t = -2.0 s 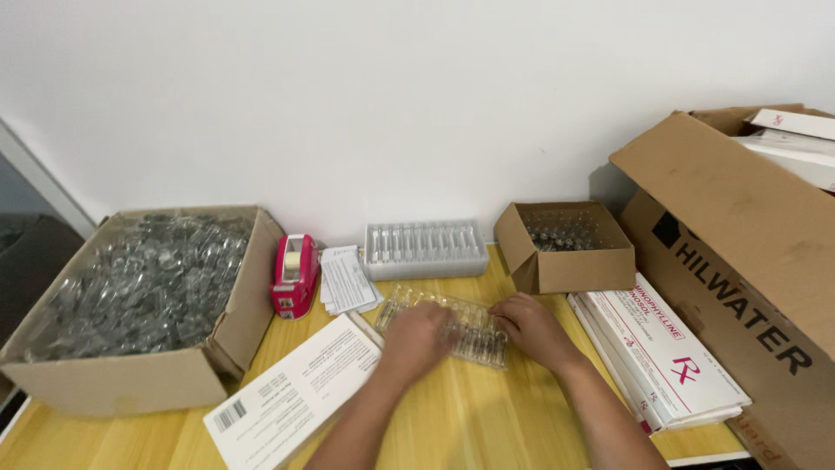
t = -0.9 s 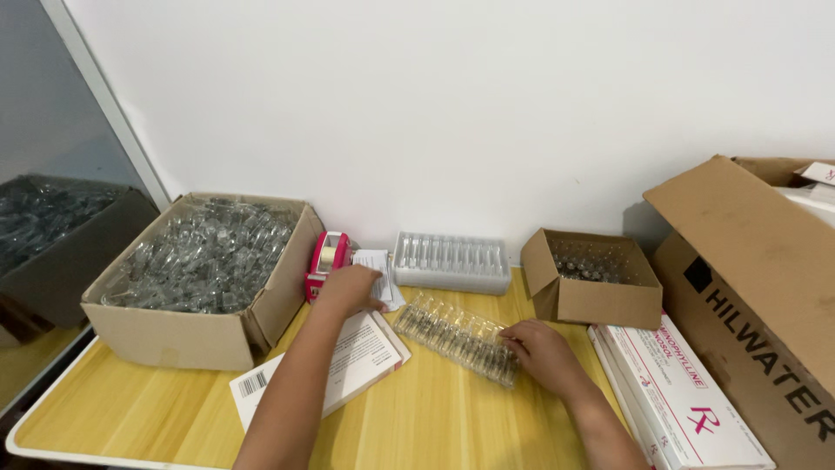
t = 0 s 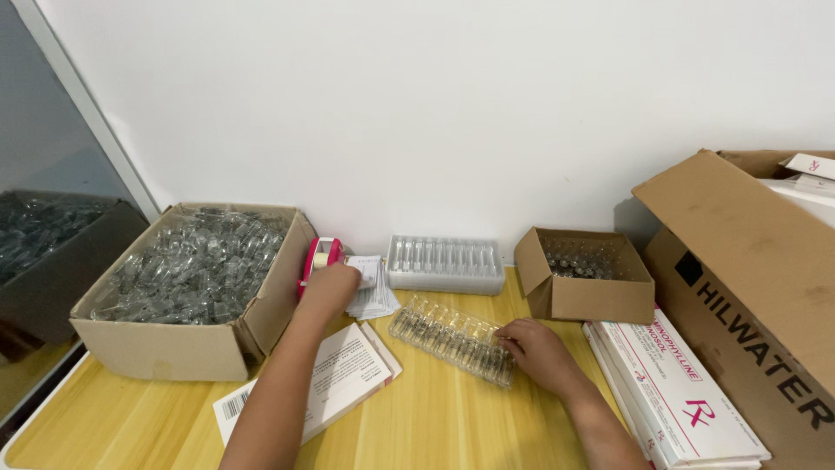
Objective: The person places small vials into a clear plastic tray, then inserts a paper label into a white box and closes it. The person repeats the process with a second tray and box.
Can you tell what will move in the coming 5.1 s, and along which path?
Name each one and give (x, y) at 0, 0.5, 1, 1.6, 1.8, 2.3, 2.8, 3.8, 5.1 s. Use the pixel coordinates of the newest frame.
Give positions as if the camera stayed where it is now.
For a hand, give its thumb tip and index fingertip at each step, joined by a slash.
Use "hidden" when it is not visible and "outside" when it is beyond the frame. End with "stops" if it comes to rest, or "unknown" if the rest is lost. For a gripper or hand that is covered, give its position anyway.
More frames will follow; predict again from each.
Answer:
clear plastic tray of vials: (453, 341) (457, 348) (457, 348) (457, 348) (457, 348) (457, 348) (458, 336) (456, 342) (466, 358)
folded paper leaflet: (361, 273) (460, 295) (464, 302) (453, 305) (456, 308) (452, 315) (453, 332) (454, 340) (459, 354)
white and pink medicine carton: (308, 389) (308, 389) (308, 389) (308, 389) (308, 389) (308, 389) (313, 403) (329, 421) (338, 419)
left hand: (354, 284)/(354, 286) (427, 282)/(430, 285) (442, 293)/(439, 294) (426, 287)/(426, 292) (429, 284)/(426, 286) (437, 295)/(435, 295) (373, 402)/(369, 329) (382, 428)/(406, 376) (374, 427)/(388, 354)
right hand: (503, 343)/(499, 336) (497, 331)/(492, 307) (488, 301)/(488, 305) (494, 307)/(491, 300) (495, 306)/(492, 300) (453, 345)/(450, 302) (443, 380)/(446, 325) (458, 382)/(444, 332) (473, 398)/(445, 347)

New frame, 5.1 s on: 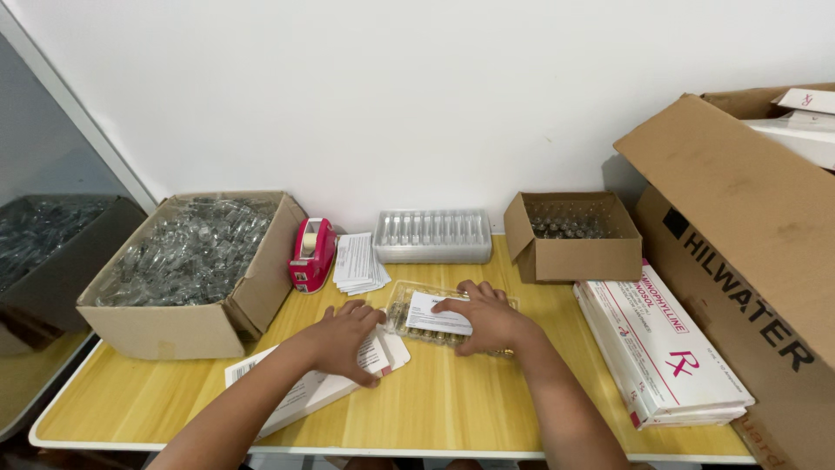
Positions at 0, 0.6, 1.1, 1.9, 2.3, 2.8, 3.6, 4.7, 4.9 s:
clear plastic tray of vials: (451, 319) (452, 323) (450, 329) (449, 329) (450, 332) (440, 338) (435, 341) (441, 344) (442, 344)
folded paper leaflet: (442, 315) (443, 319) (443, 329) (442, 329) (442, 332) (431, 339) (422, 347) (430, 358) (430, 357)
white and pink medicine carton: (316, 375) (314, 371) (316, 367) (310, 373) (310, 373) (309, 377) (305, 386) (307, 394) (306, 397)
left hand: (368, 388)/(380, 322) (393, 382)/(395, 375) (385, 356)/(376, 310) (376, 375)/(370, 333) (378, 378)/(372, 331) (384, 375)/(375, 336) (378, 344)/(374, 344) (375, 351)/(372, 349) (375, 351)/(377, 348)
right hand: (464, 358)/(435, 312) (465, 362)/(433, 316) (471, 375)/(434, 327) (471, 374)/(433, 326) (470, 377)/(432, 330) (465, 379)/(421, 339) (459, 386)/(411, 346) (474, 385)/(422, 357) (475, 384)/(423, 357)

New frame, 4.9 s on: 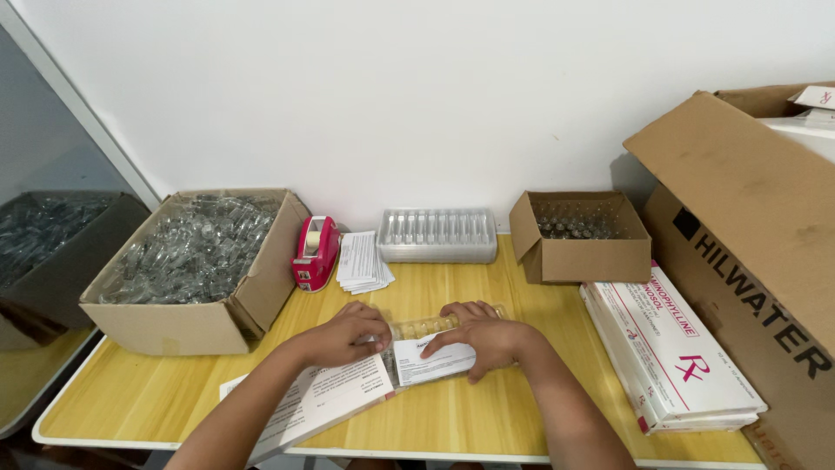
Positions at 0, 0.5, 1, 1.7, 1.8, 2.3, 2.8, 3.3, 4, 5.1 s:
right hand: (479, 386)/(427, 357) (482, 384)/(430, 353) (479, 384)/(430, 353) (475, 384)/(427, 355) (474, 385)/(426, 355) (474, 385)/(427, 354) (474, 386)/(426, 355) (474, 385)/(426, 356) (459, 391)/(405, 358) (431, 390)/(403, 343)

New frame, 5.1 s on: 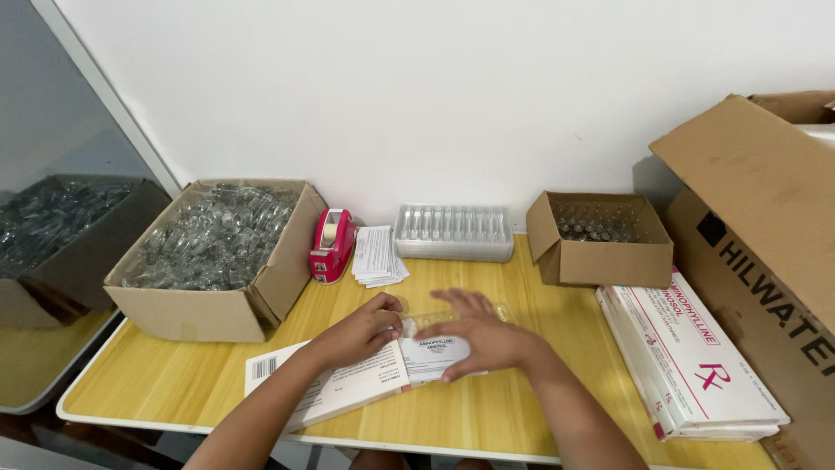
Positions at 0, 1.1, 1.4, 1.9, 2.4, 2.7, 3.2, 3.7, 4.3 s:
clear plastic tray of vials: (447, 342) (426, 343) (423, 341) (426, 334) hidden hidden hidden hidden hidden
folded paper leaflet: (437, 352) (430, 333) (431, 339) (438, 340) (446, 340) (457, 255) (465, 230) (447, 230) (444, 219)
white and pink medicine carton: (327, 376) (334, 374) (337, 375) (346, 370) (368, 362) (415, 314) (450, 271) (448, 271) (445, 265)
left hand: (398, 337)/(398, 335) (401, 334)/(402, 332) (404, 333)/(405, 331) (414, 329)/(415, 328) (429, 320)/(431, 319) (432, 249)/(435, 247) (435, 239)/(435, 234) (460, 256)/(437, 235) (491, 273)/(423, 226)
right hand: (442, 388)/(415, 340) (441, 337)/(473, 282) (434, 345)/(421, 323) (455, 311)/(472, 298) (445, 318)/(444, 307) (496, 266)/(484, 252) (468, 285)/(487, 248) (472, 248)/(470, 233) (458, 221)/(468, 220)

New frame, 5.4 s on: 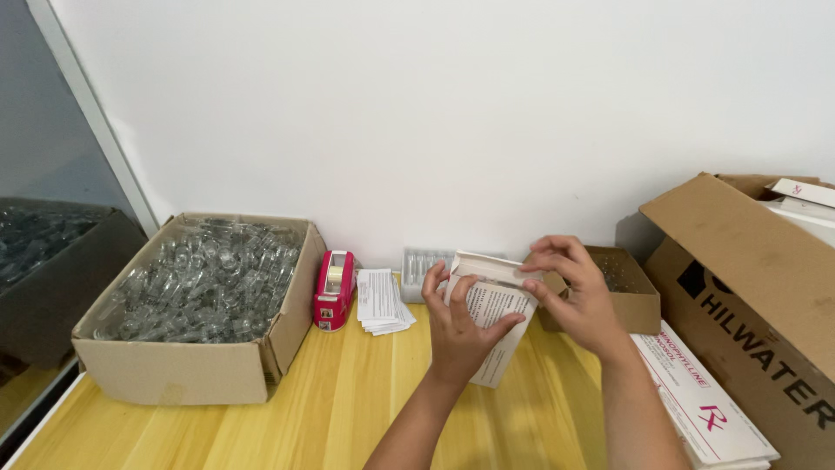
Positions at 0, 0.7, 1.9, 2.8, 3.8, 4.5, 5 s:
left hand: (525, 320)/(471, 276) (532, 333)/(469, 276) (485, 298)/(471, 277) (480, 303)/(474, 291) (485, 297)/(473, 284) (519, 332)/(450, 265) (529, 344)/(455, 274)
right hand: (524, 284)/(520, 271) (542, 295)/(540, 282) (532, 297)/(534, 291) (534, 301)/(534, 296) (539, 304)/(535, 296) (535, 299)/(529, 293) (527, 311)/(516, 302)

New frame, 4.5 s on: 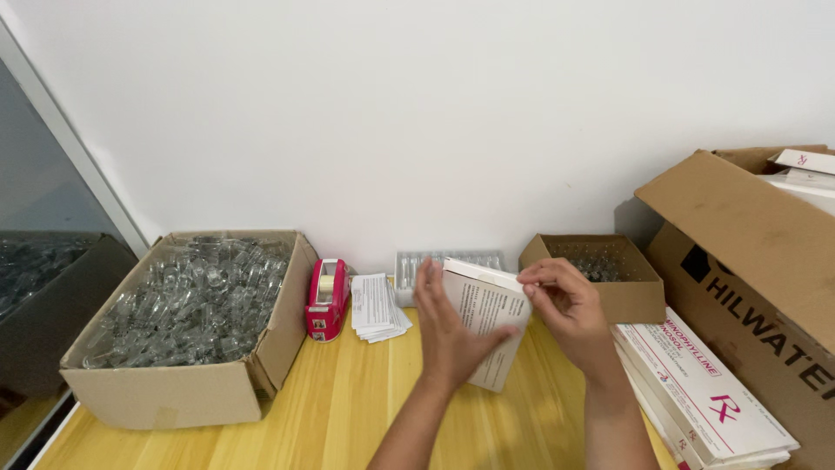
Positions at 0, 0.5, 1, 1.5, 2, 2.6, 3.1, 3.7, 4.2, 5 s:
white and pink medicine carton: (485, 324) (486, 327) (486, 327) (485, 329) (483, 322) (484, 327) (480, 326) (499, 282) outside (699, 381)
left hand: (513, 328)/(435, 265) (524, 339)/(441, 273) (525, 343)/(442, 272) (527, 345)/(444, 276) (508, 317)/(447, 271) (479, 283)/(457, 277) (493, 291)/(430, 261) (482, 318)/(467, 301) (621, 358)/(609, 372) (598, 285)/(606, 297)
right hand: (526, 292)/(519, 287) (517, 306)/(505, 298) (519, 311)/(506, 302) (518, 311)/(484, 305) (510, 306)/(505, 294) (506, 300)/(507, 290) (505, 299)/(508, 286) (540, 321)/(559, 279) outside (706, 432)/(793, 438)

